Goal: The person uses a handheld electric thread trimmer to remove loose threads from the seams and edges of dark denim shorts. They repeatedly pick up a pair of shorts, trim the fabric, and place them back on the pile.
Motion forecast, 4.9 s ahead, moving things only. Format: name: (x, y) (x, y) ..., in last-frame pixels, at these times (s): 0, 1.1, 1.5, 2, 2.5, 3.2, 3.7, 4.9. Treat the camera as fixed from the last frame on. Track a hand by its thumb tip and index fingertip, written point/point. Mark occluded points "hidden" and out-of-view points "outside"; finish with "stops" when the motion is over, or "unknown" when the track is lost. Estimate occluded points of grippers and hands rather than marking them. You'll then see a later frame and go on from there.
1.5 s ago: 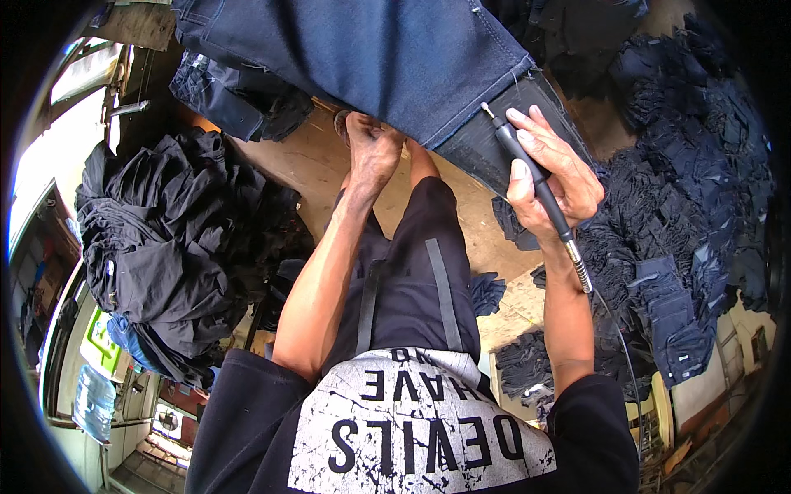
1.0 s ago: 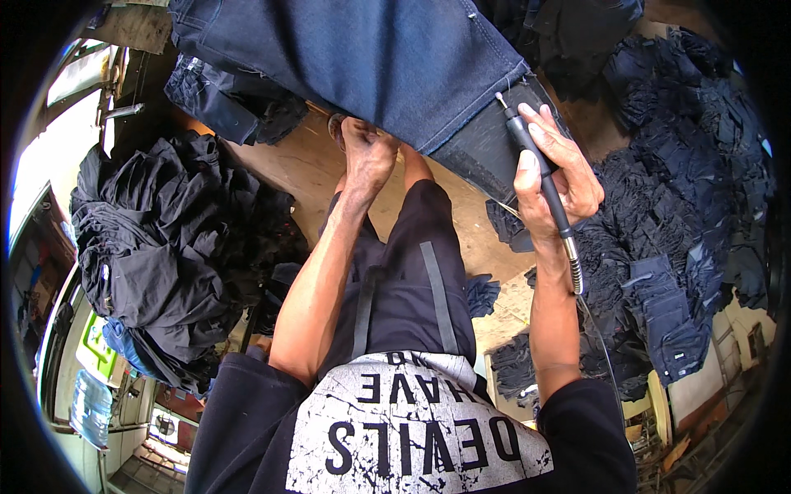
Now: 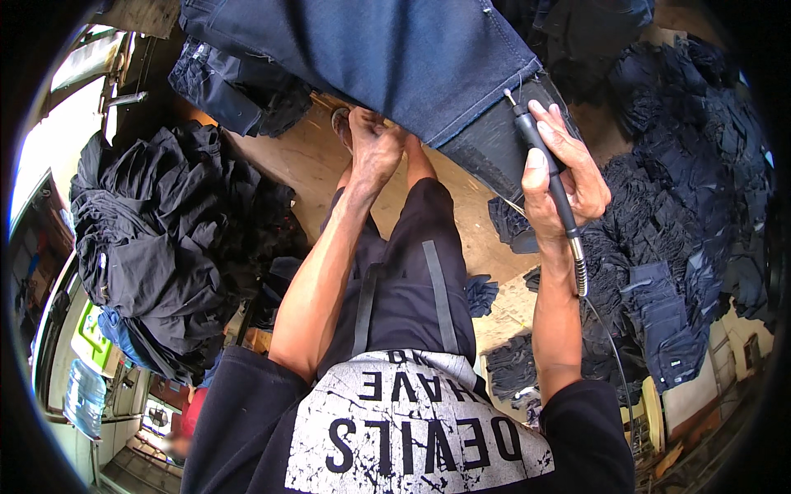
handheld electric thread trimmer: (548, 172) (524, 196) (510, 201) (604, 154) (542, 79) (556, 321) (471, 284) (463, 325)
dark denim shorts: (381, 54) (379, 57) (379, 57) (336, 2) (373, 7) (569, 230) (299, 119) (220, 77)
left hand: (390, 122)/(386, 133) (399, 119)/(400, 123) (410, 116)/(400, 123) (242, 12)/(169, 9) outside (513, 229)/(519, 201) (319, 185)/(325, 165) (272, 168)/(273, 156)
right hand: (538, 146)/(542, 125) (508, 174)/(503, 148) (490, 185)/(487, 162) (586, 104)/(596, 92) (533, 52)/(550, 35) (576, 301)/(580, 298) (464, 252)/(478, 248) (473, 294)/(480, 294)

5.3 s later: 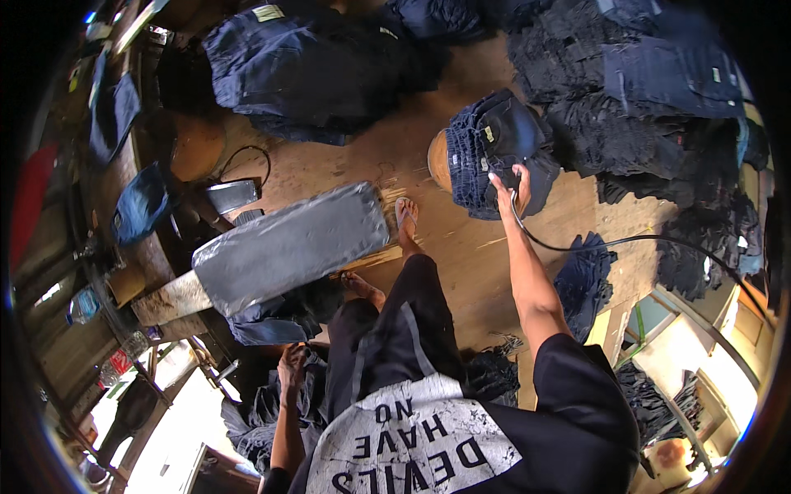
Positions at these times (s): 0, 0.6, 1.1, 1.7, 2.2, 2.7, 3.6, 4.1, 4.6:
handheld electric thread trimmer: (514, 198) (509, 209) (284, 288) (303, 242) (344, 226) (266, 278) stops
dark denim shorts: (497, 153) (488, 183) (365, 184) (323, 185) (307, 228) (323, 203) (330, 197) stops
left hand: (305, 350)/(301, 343) (459, 189)/(455, 134) (244, 224)/(251, 210) (239, 284)/(207, 272) (255, 272)/(224, 258) (256, 277)/(219, 266) stops
right hand: (491, 174)/(513, 166) (494, 185)/(503, 171) (262, 295)/(262, 275) (290, 257)/(283, 229) (311, 221)/(310, 216) (253, 277)/(239, 272) (258, 280)/(243, 274) stops

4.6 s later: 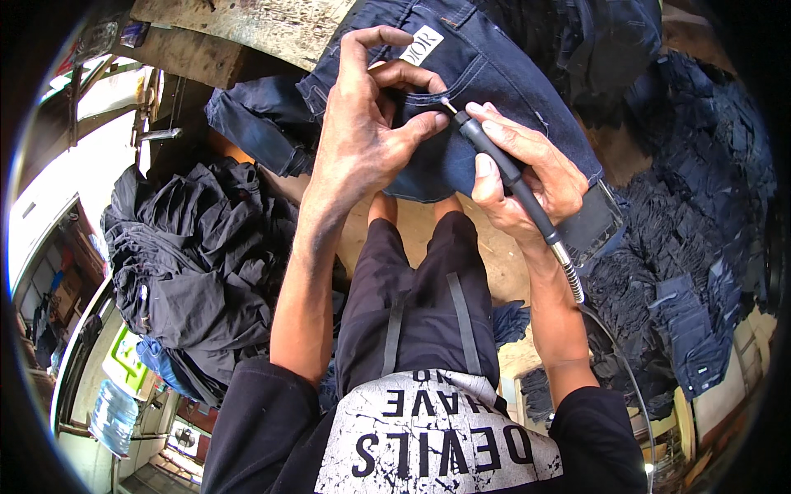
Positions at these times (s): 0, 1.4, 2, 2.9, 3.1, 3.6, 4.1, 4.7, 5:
handheld electric thread trimmer: (510, 180) (521, 174) (527, 168) (534, 171) (572, 177) (568, 162) (579, 134) (545, 245) (538, 245)
dark denim shorts: (465, 94) (466, 96) (470, 97) (461, 106) (465, 108) (408, 88) (392, 89) (404, 119) (404, 123)
left hand: (443, 119)/(400, 43) (442, 120)/(403, 37) (442, 125)/(411, 42) (436, 129)/(427, 53) (453, 134)/(416, 56) (388, 39)/outside (462, 177)/(442, 168) (462, 188)/(457, 182) (463, 189)/(458, 183)
right hand: (483, 151)/(488, 122) (501, 142)/(507, 112) (502, 140)/(513, 110) (510, 133)/(526, 107) (571, 160)/(570, 125) (520, 116)/(560, 93) (539, 91)/(555, 74) (527, 223)/(524, 205) (519, 223)/(514, 207)

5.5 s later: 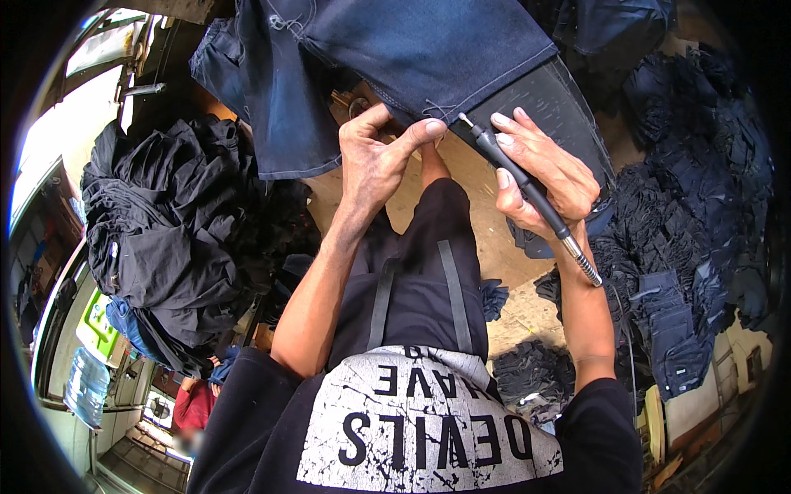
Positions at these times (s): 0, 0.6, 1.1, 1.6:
handheld electric thread trimmer: (526, 186) (534, 181) (541, 176) (535, 179)
right hand: (505, 160)/(501, 138) (515, 156)/(516, 129) (524, 151)/(526, 122) (517, 156)/(517, 129)

